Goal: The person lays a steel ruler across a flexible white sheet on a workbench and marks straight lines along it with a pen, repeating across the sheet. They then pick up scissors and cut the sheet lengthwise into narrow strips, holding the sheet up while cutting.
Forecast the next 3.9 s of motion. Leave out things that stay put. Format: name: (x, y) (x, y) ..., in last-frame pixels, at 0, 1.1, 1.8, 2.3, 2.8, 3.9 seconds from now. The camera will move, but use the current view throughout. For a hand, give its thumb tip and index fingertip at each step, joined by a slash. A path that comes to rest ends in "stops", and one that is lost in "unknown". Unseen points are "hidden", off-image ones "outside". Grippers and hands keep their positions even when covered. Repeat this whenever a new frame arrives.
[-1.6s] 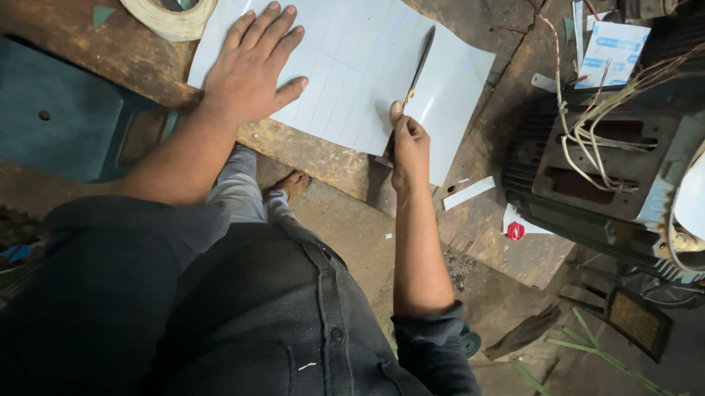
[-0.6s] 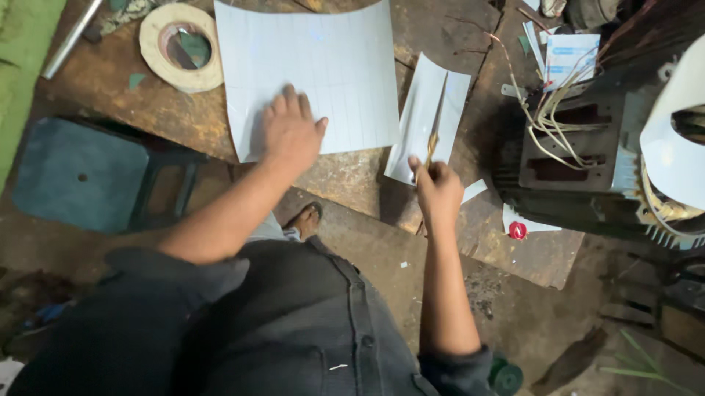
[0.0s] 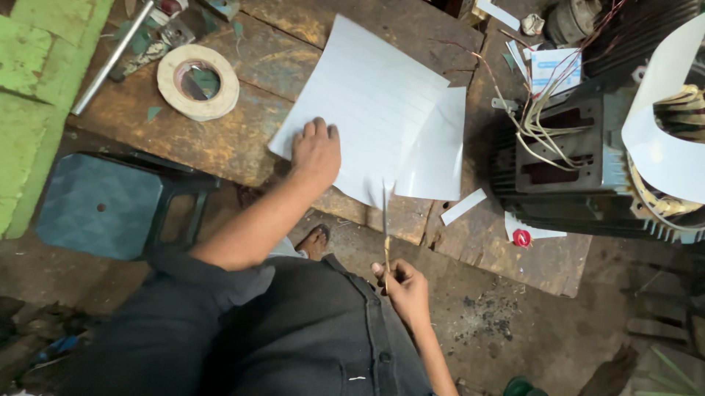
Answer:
large scissors with brass handles: (387, 241) (350, 230) (351, 219) (351, 200) (349, 187) (352, 159)
white sheet with ruled lines: (361, 110) (347, 123) (348, 122) (349, 121) (350, 117) (347, 105)
left hand: (332, 146)/(328, 120) (314, 125)/(303, 95) stops
right hand: (376, 268)/(387, 283) (343, 253)/(348, 270) (344, 243)/(347, 260) (345, 224)/(347, 241) (343, 207)/(347, 225) (346, 174)/(348, 192)

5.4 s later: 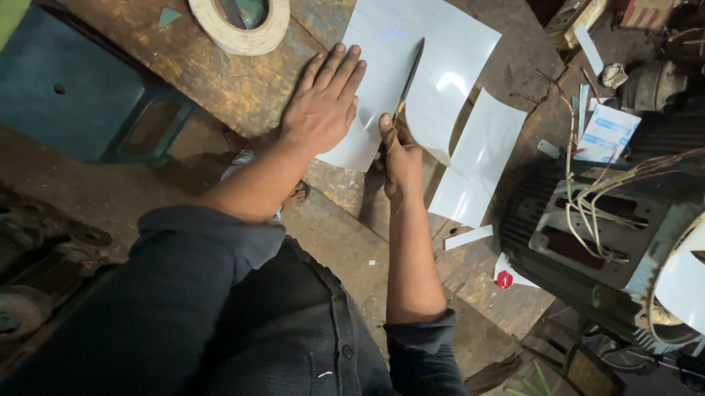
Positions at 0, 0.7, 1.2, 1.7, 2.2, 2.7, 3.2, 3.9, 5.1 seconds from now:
large scissors with brass handles: (401, 106) (412, 78) (416, 70) (419, 72) (372, 214) (415, 204) (511, 145) (412, 214) (425, 209)
white sheet with ruled lines: (391, 75) (373, 75) (375, 78) (376, 80) (369, 76) (372, 110) (397, 56) outside outside
glossy white cut strip: (446, 77) (453, 72) (465, 77) (469, 80) (458, 83) stops
left hand: (355, 101)/(360, 60) (356, 100)/(361, 60) (357, 102)/(362, 61) (356, 101)/(361, 62) (321, 124)/(305, 65) (345, 141)/(347, 126) (417, 170)/(419, 146) (520, 95)/(508, 79) (460, 105)/(451, 132)
right hand: (386, 115)/(380, 124) (397, 86)/(390, 101) (401, 71)/(397, 94) (400, 70)/(398, 94) (359, 239)/(370, 254) (388, 232)/(387, 241) (450, 182)/(438, 195) (370, 272)/(363, 247) (379, 236)/(378, 245)

